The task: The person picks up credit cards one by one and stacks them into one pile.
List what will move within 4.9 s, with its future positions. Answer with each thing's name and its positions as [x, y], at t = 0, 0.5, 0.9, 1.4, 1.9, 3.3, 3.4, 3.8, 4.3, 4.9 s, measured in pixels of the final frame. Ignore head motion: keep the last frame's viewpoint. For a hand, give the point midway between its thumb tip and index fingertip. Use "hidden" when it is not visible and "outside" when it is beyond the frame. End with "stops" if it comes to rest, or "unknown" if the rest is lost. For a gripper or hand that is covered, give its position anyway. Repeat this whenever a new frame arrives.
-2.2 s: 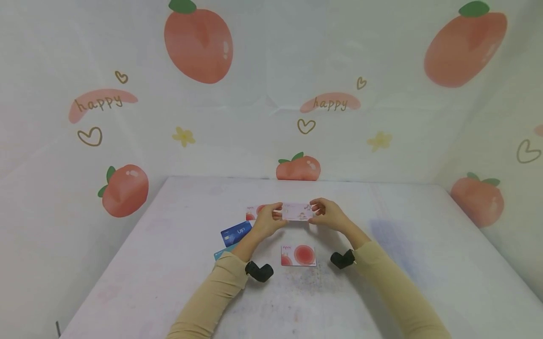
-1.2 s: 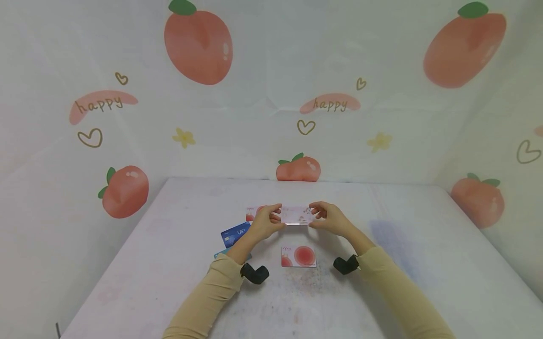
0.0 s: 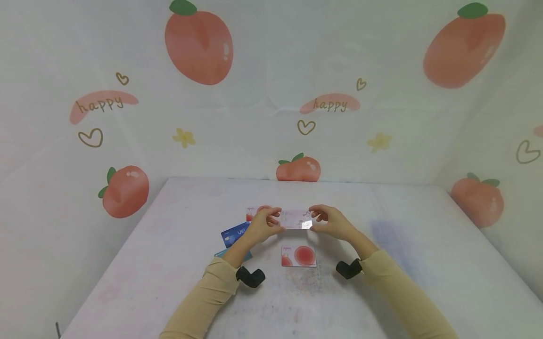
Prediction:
pale pink floral card: [295, 219] [295, 221] [295, 223] [296, 224] [296, 227] [297, 235] [297, 236] [297, 239] [297, 243] [298, 248]
left hand: [281, 220] [281, 222] [281, 224] [281, 226] [281, 229] [282, 236] [282, 237] [282, 241] [282, 245] [282, 251]
right hand: [308, 220] [308, 223] [309, 224] [309, 226] [308, 230] [310, 238] [310, 239] [310, 241] [311, 246] [312, 250]

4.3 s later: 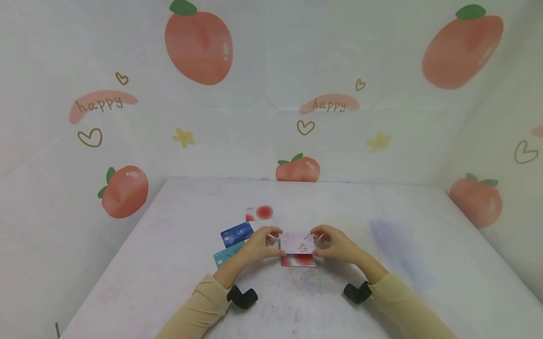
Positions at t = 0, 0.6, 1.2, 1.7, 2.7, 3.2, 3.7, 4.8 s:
pale pink floral card: [297, 243] [298, 247] [298, 250] [298, 252] [297, 255] stops
left hand: [282, 245] [282, 251] [283, 253] [283, 255] stops
right hand: [310, 245] [311, 250] [312, 253] [312, 255] stops

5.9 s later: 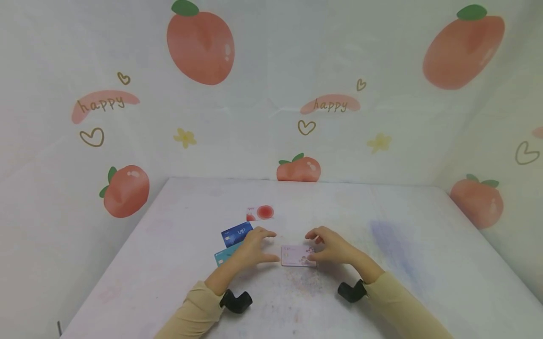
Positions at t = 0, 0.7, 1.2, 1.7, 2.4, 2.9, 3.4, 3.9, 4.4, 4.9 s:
teal VIP card: [227, 255] [227, 255] [227, 255] [232, 255] [232, 255] [232, 255] [233, 254] [238, 248] [244, 244] [250, 242]
left hand: [275, 250] [247, 245] [224, 255] [214, 264] [215, 265] [215, 265] [216, 263] [220, 256] [226, 251] [232, 248]
right hand: [305, 251] [279, 248] [256, 252] [245, 252] [242, 253] [241, 253] [242, 252] [247, 245] [254, 242] [261, 241]

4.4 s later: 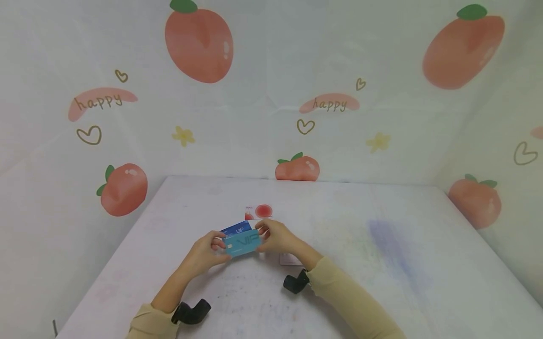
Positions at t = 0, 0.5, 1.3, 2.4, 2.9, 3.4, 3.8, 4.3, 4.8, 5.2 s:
teal VIP card: [242, 243] [248, 241] [258, 240] [259, 242] [260, 243] [268, 240] [273, 240] [280, 238] [287, 239] [288, 240]
left hand: [224, 250] [230, 248] [244, 242] [244, 242] [246, 239] [249, 235] [255, 235] [262, 232] [267, 231] [270, 232]
right hand: [252, 241] [259, 240] [270, 240] [272, 239] [274, 237] [281, 233] [287, 231] [294, 230] [299, 230] [301, 238]

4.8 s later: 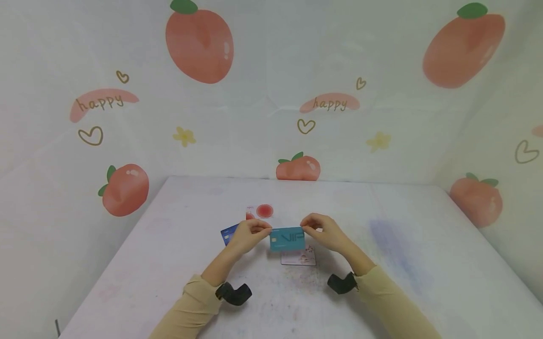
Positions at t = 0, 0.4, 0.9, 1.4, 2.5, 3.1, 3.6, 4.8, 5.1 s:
teal VIP card: [288, 238] [289, 240] [293, 242] [295, 243] [297, 246] [297, 250] [297, 252] stops
left hand: [268, 231] [271, 231] [275, 232] [276, 233] [284, 247] [284, 252] [284, 254] stops
right hand: [300, 230] [302, 237] [304, 243] [306, 244] [310, 250] [309, 253] stops

